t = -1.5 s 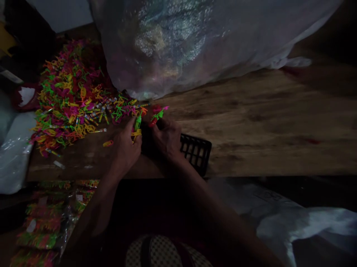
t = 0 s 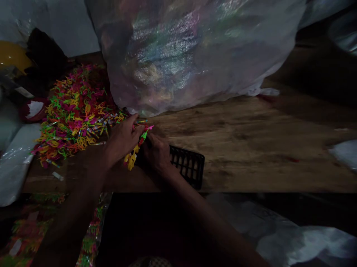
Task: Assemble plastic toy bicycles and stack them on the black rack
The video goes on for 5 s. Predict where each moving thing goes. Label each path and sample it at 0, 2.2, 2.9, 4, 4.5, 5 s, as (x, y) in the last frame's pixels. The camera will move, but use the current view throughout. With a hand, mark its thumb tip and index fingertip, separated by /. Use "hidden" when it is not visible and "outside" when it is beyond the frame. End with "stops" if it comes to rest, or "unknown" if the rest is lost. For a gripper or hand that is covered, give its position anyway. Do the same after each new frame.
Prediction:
green toy bicycle with yellow and pink wheels: hidden hidden hidden (91, 96) (136, 132) (168, 148)
green toy bicycle with pink wheels: hidden hidden (14, 157) (77, 146) (86, 149) (110, 164)
left hand: (140, 128)/(141, 117) (68, 148)/(67, 140) outside/(6, 159) (88, 147)/(89, 149) (94, 154)/(94, 150) (112, 161)/(117, 159)
right hand: (144, 140)/(141, 140) (86, 177)/(81, 174) (72, 149)/(74, 148) (106, 107)/(105, 104) (151, 140)/(149, 139) (160, 158)/(161, 154)

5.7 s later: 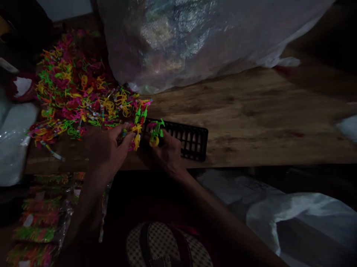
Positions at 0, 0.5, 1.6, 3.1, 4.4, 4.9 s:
green toy bicycle with yellow and pink wheels: (156, 133) (146, 139) (142, 135) (139, 147) hidden hidden
green toy bicycle with pink wheels: (126, 134) (123, 136) (137, 153) (116, 214) (164, 120) (148, 119)
left hand: (132, 132)/(131, 125) (127, 129)/(127, 125) (141, 152)/(141, 143) (102, 172)/(124, 170) (142, 131)/(139, 104) (141, 131)/(139, 104)
right hand: (148, 138)/(149, 141) (147, 144)/(145, 145) (146, 131)/(142, 131) (127, 203)/(113, 200) (156, 127)/(153, 124) (151, 124)/(143, 121)

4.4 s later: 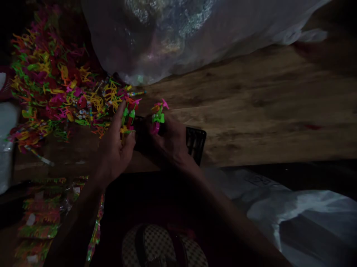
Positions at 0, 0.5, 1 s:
green toy bicycle with pink wheels: (158, 119) (140, 116) (136, 116)
left hand: (133, 133)/(127, 102) (131, 134)/(127, 101) (137, 125)/(135, 91)
right hand: (149, 127)/(146, 123) (144, 122)/(135, 120) (140, 126)/(134, 121)

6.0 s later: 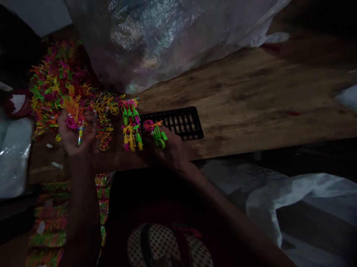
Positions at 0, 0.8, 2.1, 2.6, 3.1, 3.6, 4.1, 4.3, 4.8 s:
green toy bicycle with orange handlebar: (157, 133) (151, 137) (139, 137) stops
yellow toy bicycle with green handlebar: (74, 115) (124, 147) (115, 168) (122, 198) (164, 181) (180, 121) (152, 106) (151, 108) (143, 114)
orange toy bicycle with pink handlebar: (75, 108) (128, 163) (122, 177) (132, 206) (138, 207) (134, 178) (142, 159) stops
orange toy bicycle with yellow handlebar: (74, 120) (136, 180) (127, 191) (127, 227) (129, 219) (128, 194) hidden hidden hidden
left hand: (70, 104)/(85, 107) (119, 159)/(130, 151) (120, 178)/(120, 173) (129, 209)/(129, 201) (138, 203)/(141, 198) (137, 171)/(143, 164) (142, 163)/(156, 143) (139, 163)/(152, 144) (141, 159)/(145, 150)
right hand: (150, 139)/(151, 143) (152, 143)/(150, 145) (134, 161)/(126, 162) (139, 184)/(131, 188) (179, 180)/(179, 184) (173, 134)/(174, 128) (147, 113)/(145, 118) (147, 115)/(145, 118) (144, 118)/(141, 119)

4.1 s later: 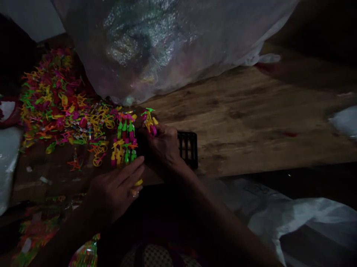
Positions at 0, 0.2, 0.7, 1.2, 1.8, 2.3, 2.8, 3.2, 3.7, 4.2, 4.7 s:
yellow toy bicycle with green handlebar: (150, 122) (148, 123) (139, 129) (140, 128) (137, 131) stops
orange toy bicycle with pink handlebar: (138, 183) (137, 182) (133, 183) (132, 186) (113, 219) (132, 241) (156, 197) (161, 168) (147, 156) (143, 156) (140, 157)
orange toy bicycle with yellow handlebar: hidden hidden hidden hidden (126, 226) (137, 250) (138, 230) (127, 219) (130, 194) (132, 194) (139, 213)
left hand: (138, 186)/(153, 167) (134, 186)/(149, 167) (136, 182)/(142, 172) (137, 187)/(141, 174) (115, 200)/(127, 200) (143, 221)/(141, 229) (141, 209)/(146, 202) (121, 193)/(127, 187) (128, 176)/(135, 163) (127, 173)/(135, 163) (134, 190)/(140, 177)
right hand: (144, 129)/(142, 133) (144, 130)/(142, 133) (141, 133)/(138, 134) (140, 135)/(139, 133) (154, 162)/(150, 159) (139, 214)/(130, 213) (165, 191)/(157, 188) (159, 171)/(159, 176) (145, 158)/(143, 160) (145, 160)/(138, 157) (142, 161)/(136, 159)

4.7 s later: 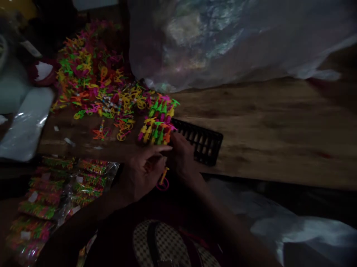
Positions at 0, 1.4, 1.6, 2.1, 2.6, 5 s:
orange toy bicycle with yellow handlebar: (163, 179) (173, 186) (197, 184) (202, 170) (227, 121) hidden
left hand: (162, 158)/(169, 150) (158, 191)/(161, 199) (181, 190)/(185, 190) (189, 176)/(182, 179) (164, 105)/(164, 83) (66, 116)/(69, 114)
right hand: (166, 142)/(159, 139) (176, 184)/(169, 170) (206, 194)/(196, 177) (193, 173)/(189, 164) (199, 124)/(196, 134) (99, 134)/(97, 133)

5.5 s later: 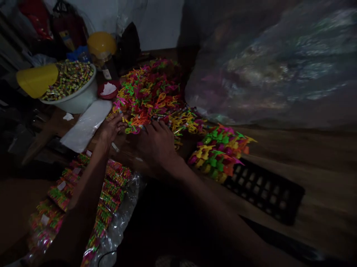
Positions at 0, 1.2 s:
orange toy bicycle with dark red wheels: (142, 121) (284, 183)
left hand: (125, 114)/(125, 116) (316, 162)/(298, 170)
right hand: (144, 132)/(143, 130) (272, 191)/(269, 187)

